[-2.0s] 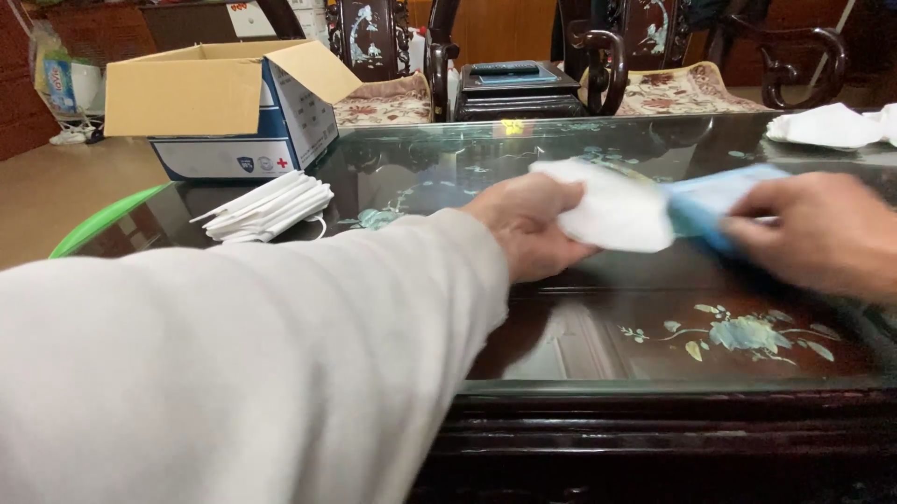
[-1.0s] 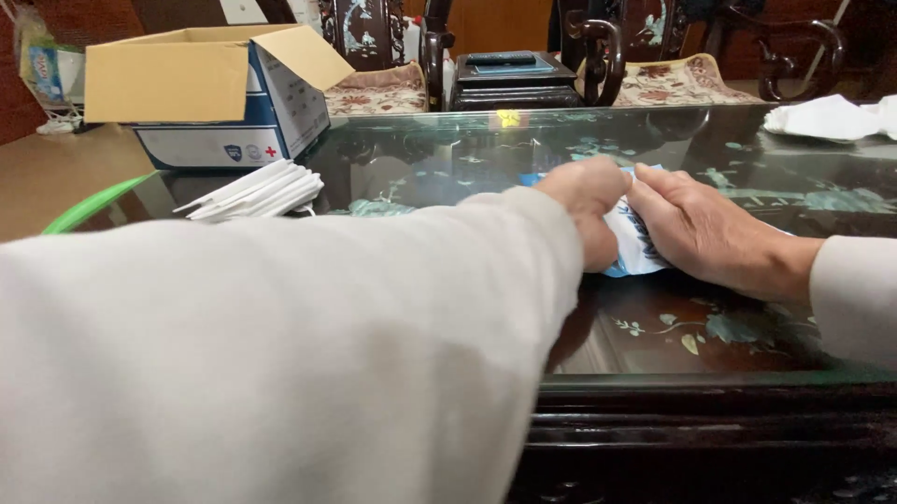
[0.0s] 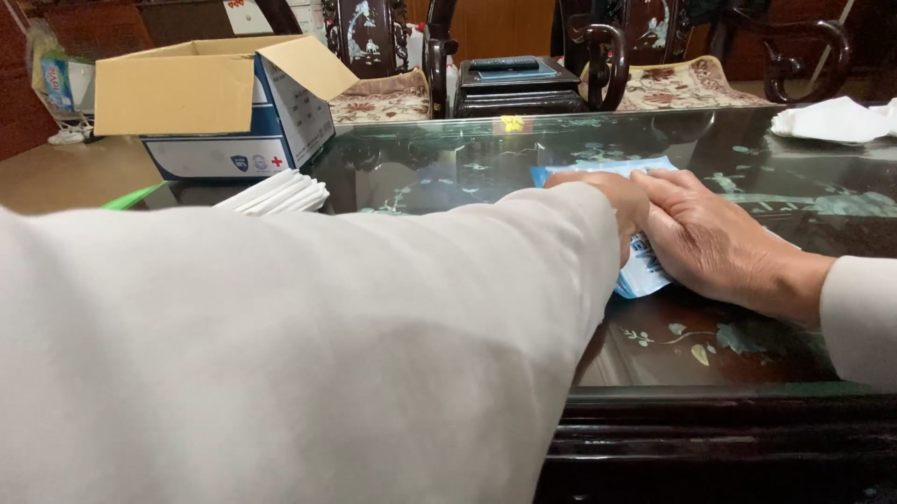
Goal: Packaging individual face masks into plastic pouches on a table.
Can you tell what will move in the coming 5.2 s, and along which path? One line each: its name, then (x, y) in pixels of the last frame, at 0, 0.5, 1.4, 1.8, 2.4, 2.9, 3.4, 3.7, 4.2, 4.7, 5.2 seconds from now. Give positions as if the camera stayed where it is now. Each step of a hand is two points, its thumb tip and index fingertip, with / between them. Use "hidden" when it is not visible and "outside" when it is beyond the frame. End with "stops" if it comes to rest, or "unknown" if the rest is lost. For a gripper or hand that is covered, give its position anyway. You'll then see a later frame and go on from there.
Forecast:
blue and white plastic mask pouch: (645, 238) (640, 229) (758, 204) (748, 203) (764, 186) (764, 186) (764, 186) (764, 186) (764, 186) (725, 199) (626, 202)
white folded face mask: hidden hidden hidden (251, 198) (549, 176) (544, 173) (545, 173) (545, 153) (554, 205) (557, 207) (598, 220)
left hand: (561, 261)/(576, 250) (490, 210)/(492, 209) (218, 159)/(198, 179) (249, 215)/(188, 179) (492, 205)/(525, 201) (537, 199)/(545, 207) (535, 198)/(542, 207) (531, 213)/(551, 215) (532, 173)/(537, 181) (533, 197)/(535, 196) (576, 208)/(572, 209)
right hand: (639, 199)/(608, 185) (602, 218)/(598, 217) (753, 194)/(760, 216) (750, 192)/(755, 224) (754, 172)/(786, 153) (551, 194)/(552, 202) (560, 200)/(557, 205) (562, 195)/(547, 202) (566, 201)/(571, 191) (701, 205)/(739, 196) (656, 181)/(648, 199)

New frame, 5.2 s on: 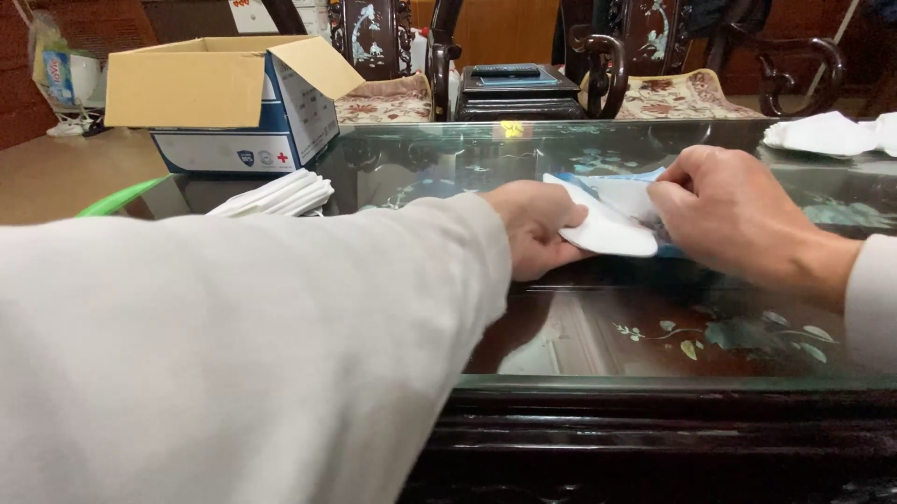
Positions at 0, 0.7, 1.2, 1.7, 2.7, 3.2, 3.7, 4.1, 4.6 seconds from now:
blue and white plastic mask pouch: (645, 204) (632, 236) (641, 238) (636, 244) (777, 211) (769, 211) (771, 209) (771, 210) (801, 246)
white folded face mask: hidden hidden hidden hidden hidden (271, 189) (264, 137) (530, 171) (561, 162)
left hand: (584, 212)/(580, 213) (587, 233)/(587, 229) (564, 272)/(572, 272) (530, 204)/(548, 235) (482, 199)/(482, 204) (257, 212)/(197, 213) (240, 154)/(241, 151) (499, 188)/(493, 192) (519, 180)/(521, 187)
right hand: (666, 187)/(657, 205) (627, 193)/(624, 215) (631, 199)/(613, 187) (627, 206)/(590, 215) (779, 199)/(788, 193) (778, 198)/(783, 200) (778, 197)/(784, 197) (773, 199)/(778, 196) (615, 146)/(597, 165)

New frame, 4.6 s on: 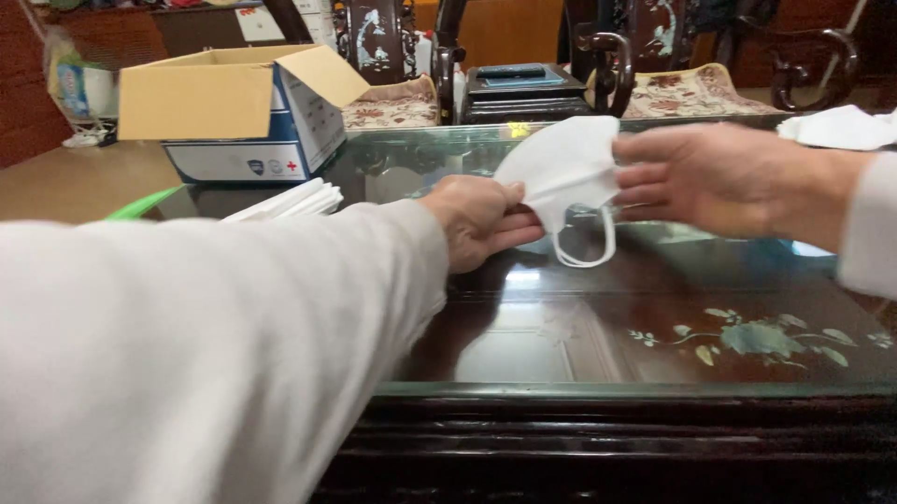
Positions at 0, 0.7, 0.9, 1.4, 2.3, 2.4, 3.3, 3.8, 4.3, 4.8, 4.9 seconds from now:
blue and white plastic mask pouch: (810, 248) (810, 248) (810, 248) (779, 231) (722, 198) (693, 198) (641, 235) (657, 236) (650, 239) (644, 237) (638, 232)
white folded face mask: (563, 167) (560, 166) (573, 153) (570, 212) (586, 204) (623, 191) hidden hidden hidden hidden hidden
left hand: (521, 186)/(524, 192) (551, 204)/(566, 210) (553, 207)/(567, 203) (547, 191)/(543, 192) (553, 193)/(556, 195) (586, 179)/(591, 180) (633, 199)/(640, 196) (608, 246)/(615, 239) (589, 253)/(588, 245) (579, 240)/(572, 232) (535, 223)/(527, 219)
right hand: (617, 150)/(600, 169) (577, 192)/(572, 201) (606, 182)/(576, 196) (585, 192)/(591, 193) (733, 192)/(741, 211) (709, 179)/(719, 202) (639, 186)/(635, 172) (651, 190)/(625, 186) (652, 195)/(625, 183) (626, 205)/(603, 203) (623, 216)/(619, 215)

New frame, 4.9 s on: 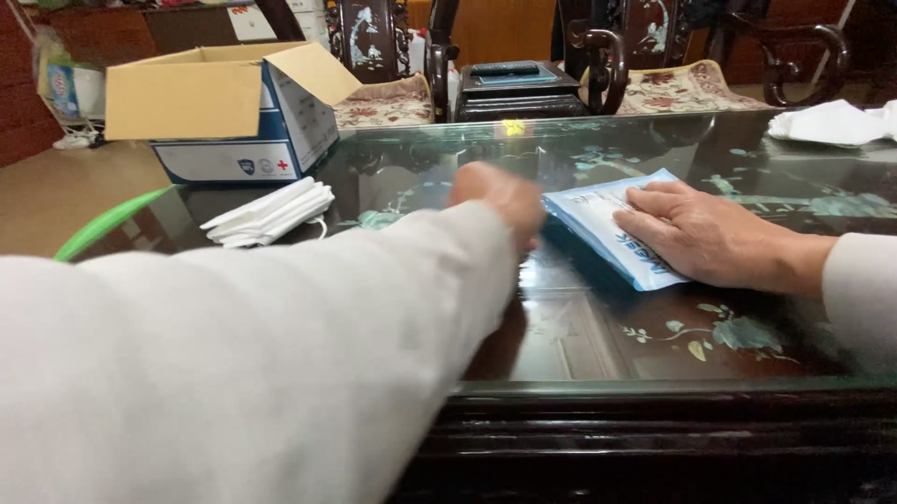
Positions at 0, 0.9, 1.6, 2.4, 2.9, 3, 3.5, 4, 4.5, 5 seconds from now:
blue and white plastic mask pouch: (628, 227) (761, 205) (747, 209) (757, 186) (757, 186) (757, 186) (757, 186) (757, 186) (721, 198) (663, 195)
white folded face mask: hidden hidden (231, 210) (534, 188) (544, 193) (547, 188) (560, 176) (561, 202) (563, 207) (602, 195)
left hand: (529, 220)/(521, 215) (376, 183)/(386, 168) (223, 226)/(165, 231) (506, 197)/(506, 195) (527, 172)/(539, 189) (540, 193)/(556, 207) (527, 209)/(542, 209) (542, 194)/(536, 180) (538, 200)/(548, 195) (568, 183)/(574, 181)
right hand: (616, 212)/(613, 210) (761, 194)/(773, 188) (757, 190)/(769, 185) (758, 174)/(808, 158) (559, 190)/(559, 195) (558, 188)/(554, 198) (595, 182)/(565, 192) (575, 193)/(584, 189) (705, 195)/(749, 179) (684, 181)/(693, 200)

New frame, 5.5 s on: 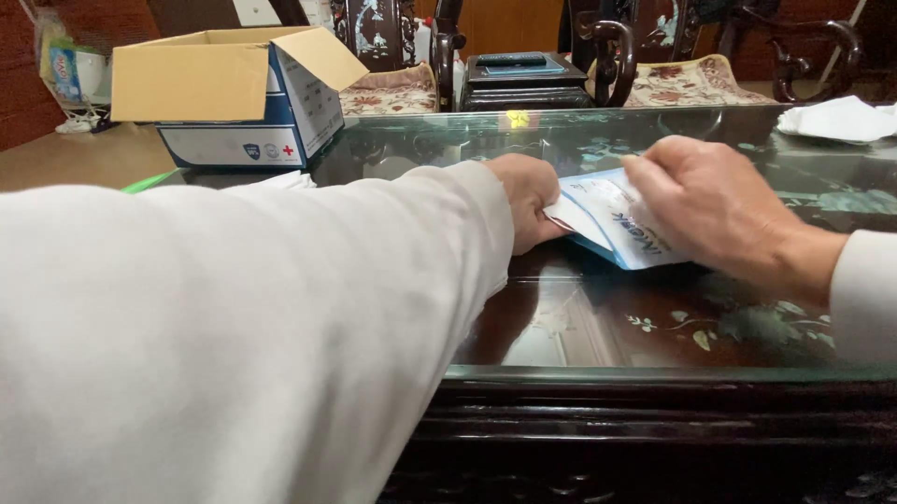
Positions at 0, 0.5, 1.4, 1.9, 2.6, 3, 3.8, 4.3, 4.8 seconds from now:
blue and white plastic mask pouch: (634, 217) (649, 225) (661, 225) (659, 213) (787, 200) (791, 203) (792, 204) (820, 184) (820, 184)
white folded face mask: hidden hidden hidden (258, 201) (258, 201) (258, 201) (250, 191) (563, 166) (565, 180)
left hand: (558, 205)/(576, 200) (621, 216)/(622, 224) (542, 251)/(559, 245) (521, 199)/(518, 209) (458, 209)/(481, 235) (251, 179)/(239, 181) (241, 210)/(199, 175) (529, 180)/(525, 185) (564, 194)/(569, 203)
right hand: (620, 165)/(623, 194) (636, 179)/(637, 157) (642, 189)/(602, 185) (619, 208)/(623, 230) (785, 191)/(798, 182) (788, 193)/(797, 184) (785, 193)/(798, 184) (793, 142)/(828, 135) (587, 190)/(581, 202)

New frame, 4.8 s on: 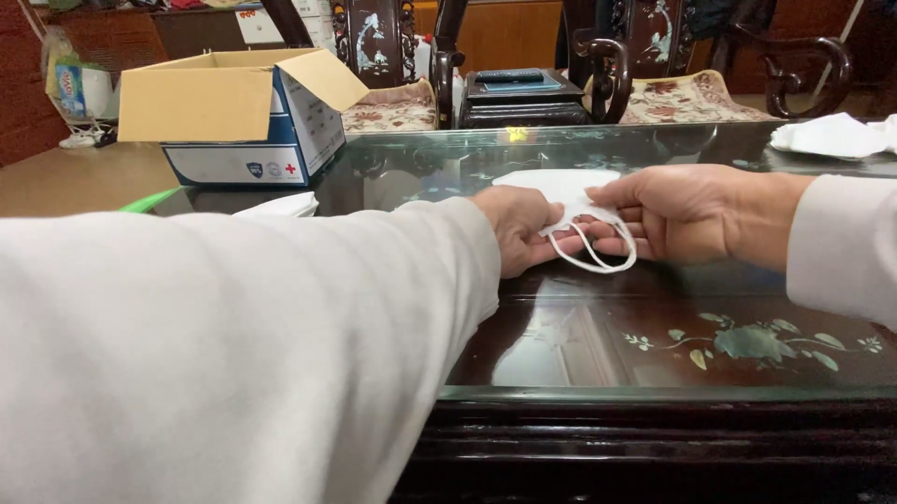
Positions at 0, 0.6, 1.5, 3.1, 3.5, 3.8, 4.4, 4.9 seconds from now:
blue and white plastic mask pouch: (801, 203) (801, 203) (754, 210) (644, 230) (651, 234) (656, 238) (654, 241) (636, 221)
white folded face mask: (563, 195) (579, 188) (571, 214) hidden hidden hidden hidden hidden
left hand: (563, 208)/(568, 217) (554, 217)/(565, 205) (558, 217)/(565, 211) (637, 174)/(649, 191) (606, 247)/(612, 244) (590, 252)/(602, 252) (543, 211)/(569, 241) (495, 218)/(491, 206)
right hand: (585, 204)/(580, 216) (614, 186)/(584, 203) (724, 204)/(769, 186) (638, 182)/(653, 232) (650, 192)/(639, 177) (651, 191)/(652, 229) (650, 203)/(617, 202) (631, 213)/(625, 197)

